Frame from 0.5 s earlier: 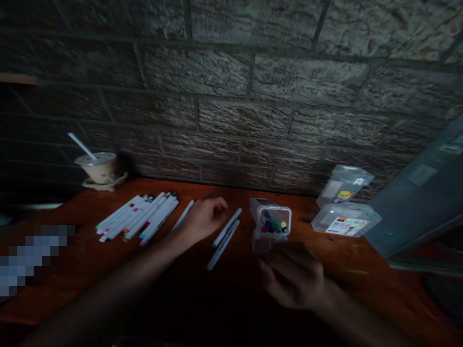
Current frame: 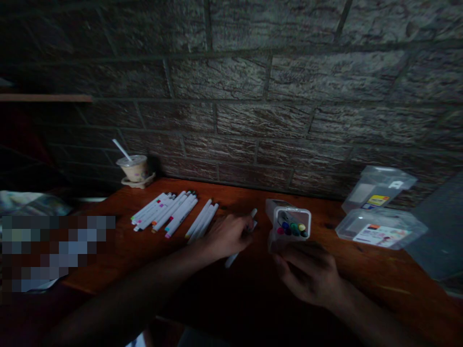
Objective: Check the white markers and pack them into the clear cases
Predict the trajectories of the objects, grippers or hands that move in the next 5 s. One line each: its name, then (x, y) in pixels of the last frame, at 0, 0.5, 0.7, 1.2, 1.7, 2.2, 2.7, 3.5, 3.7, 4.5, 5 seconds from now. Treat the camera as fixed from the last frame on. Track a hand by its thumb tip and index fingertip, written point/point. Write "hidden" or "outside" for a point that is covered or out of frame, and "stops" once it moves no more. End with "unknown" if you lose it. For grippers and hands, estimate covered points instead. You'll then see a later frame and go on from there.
white marker with purple cap: (208, 221) (205, 229) (207, 233) (217, 232) (218, 231) (220, 229) (222, 222) stops
left hand: (249, 235)/(252, 233) (215, 203)/(214, 201) (223, 212)/(219, 207) (234, 214)/(228, 213) (229, 216)/(229, 216) (232, 215)/(229, 216) (213, 195)/(214, 196) (229, 214)/(225, 216) (226, 217)/(222, 218) (188, 194)/(187, 189) (199, 192)/(197, 186)
right hand: (280, 256)/(279, 268) (283, 256)/(280, 267) (281, 255)/(279, 267) (280, 257)/(281, 272) (280, 255)/(284, 272) (280, 255)/(285, 274) (279, 254)/(281, 271) (279, 256)/(286, 276) (281, 255)/(282, 271) (280, 257)/(276, 264) (280, 258)/(278, 269)

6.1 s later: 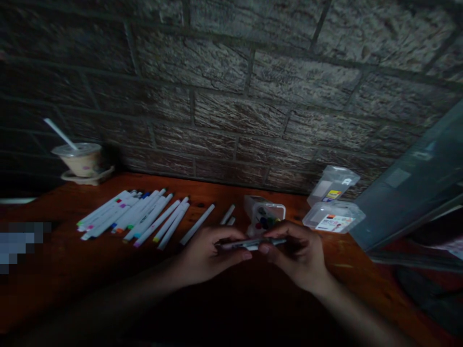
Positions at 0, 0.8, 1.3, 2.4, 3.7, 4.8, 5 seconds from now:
white marker with red cap: (252, 244) (247, 238) (245, 239) (252, 237) (256, 236) (258, 235) (260, 234)
left hand: (249, 253)/(248, 252) (229, 235)/(234, 234) (232, 238)/(234, 235) (233, 237)/(236, 235) (241, 244)/(244, 231) (238, 233)/(244, 233) (238, 239)/(245, 231)
right hand: (260, 246)/(264, 243) (263, 238)/(260, 235) (256, 248)/(257, 236) (269, 238)/(266, 234) (272, 233)/(270, 232) (270, 232)/(270, 234) (273, 228)/(273, 232)

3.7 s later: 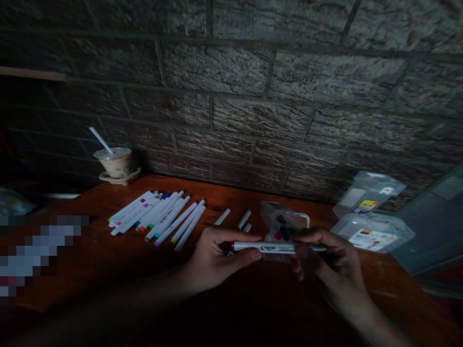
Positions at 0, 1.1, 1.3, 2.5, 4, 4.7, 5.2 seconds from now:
left hand: (260, 256)/(263, 241) (257, 243)/(263, 244) (257, 250)/(264, 241) (262, 254)/(262, 245) (263, 258)/(261, 244) (261, 263)/(259, 249) (261, 251)/(264, 244)

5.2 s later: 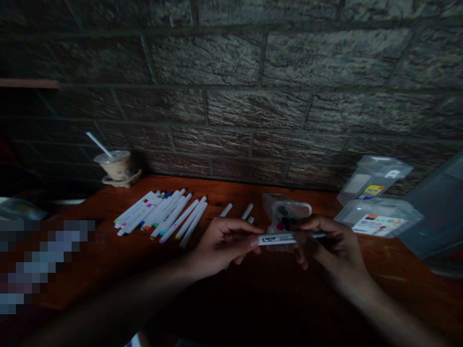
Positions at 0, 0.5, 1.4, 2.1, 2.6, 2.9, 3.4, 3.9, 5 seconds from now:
white marker with red cap: (281, 238) (282, 236) (280, 241) (284, 233) (283, 240) (285, 234) (287, 230) (287, 227) (283, 226)
left hand: (263, 242)/(266, 236) (258, 232)/(267, 230) (256, 238)/(265, 237) (260, 239)/(263, 226) (257, 240)/(259, 239) (255, 243)/(263, 232) (258, 233)/(266, 229) (258, 242)/(267, 223) (247, 222)/(258, 218)
right hand: (296, 235)/(295, 238) (296, 235)/(297, 238) (293, 235)/(294, 241) (297, 231)/(297, 235) (296, 233)/(297, 240) (301, 227)/(302, 234) (304, 225)/(305, 235) (306, 219)/(308, 227) (306, 223)/(302, 231)

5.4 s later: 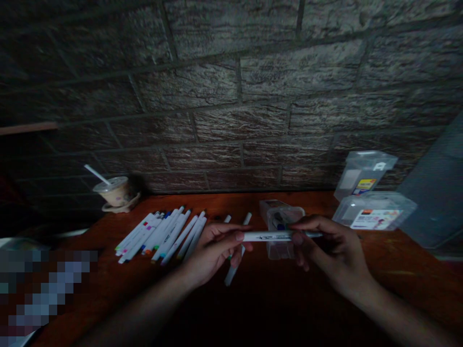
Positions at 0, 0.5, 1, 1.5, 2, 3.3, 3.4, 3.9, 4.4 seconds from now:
white marker with red cap: (276, 235) (269, 243) (271, 240) (271, 240) (269, 234) (270, 240) (271, 240) (270, 240) (271, 235)
left hand: (246, 234)/(253, 229) (252, 240)/(252, 238) (249, 240)/(254, 235) (252, 243)/(255, 240) (239, 237)/(253, 227) (253, 243)/(254, 237) (251, 241)/(254, 235) (255, 247)/(255, 238) (243, 240)/(256, 228)
right hand: (292, 234)/(290, 233) (285, 252)/(279, 245) (282, 242)/(280, 235) (283, 244)/(280, 237) (290, 232)/(286, 227) (281, 247)/(280, 237) (282, 245)/(281, 235) (280, 245)/(279, 236) (289, 234)/(288, 229)

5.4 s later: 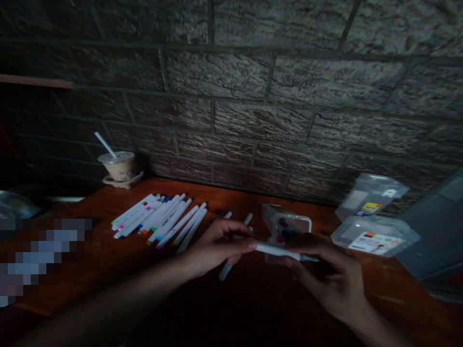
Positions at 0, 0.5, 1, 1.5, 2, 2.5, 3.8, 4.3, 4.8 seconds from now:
white marker with red cap: (276, 251) (277, 246) (279, 241) (278, 240) (276, 242) (276, 242) (278, 245) stops
left hand: (258, 244)/(257, 244) (254, 238)/(257, 240) (244, 235)/(261, 232) (246, 229)/(257, 234) (254, 235)/(259, 232) (257, 242)/(260, 234) (240, 245)/(263, 235) (252, 237)/(260, 236) (258, 245)/(260, 240)
right hand: (287, 260)/(288, 255) (289, 253)/(289, 245) (291, 246)/(293, 238) (294, 251)/(295, 242) (287, 252)/(288, 241) (287, 251)/(288, 240) (295, 246)/(294, 241) (288, 254)/(292, 246) (286, 256)/(289, 244)

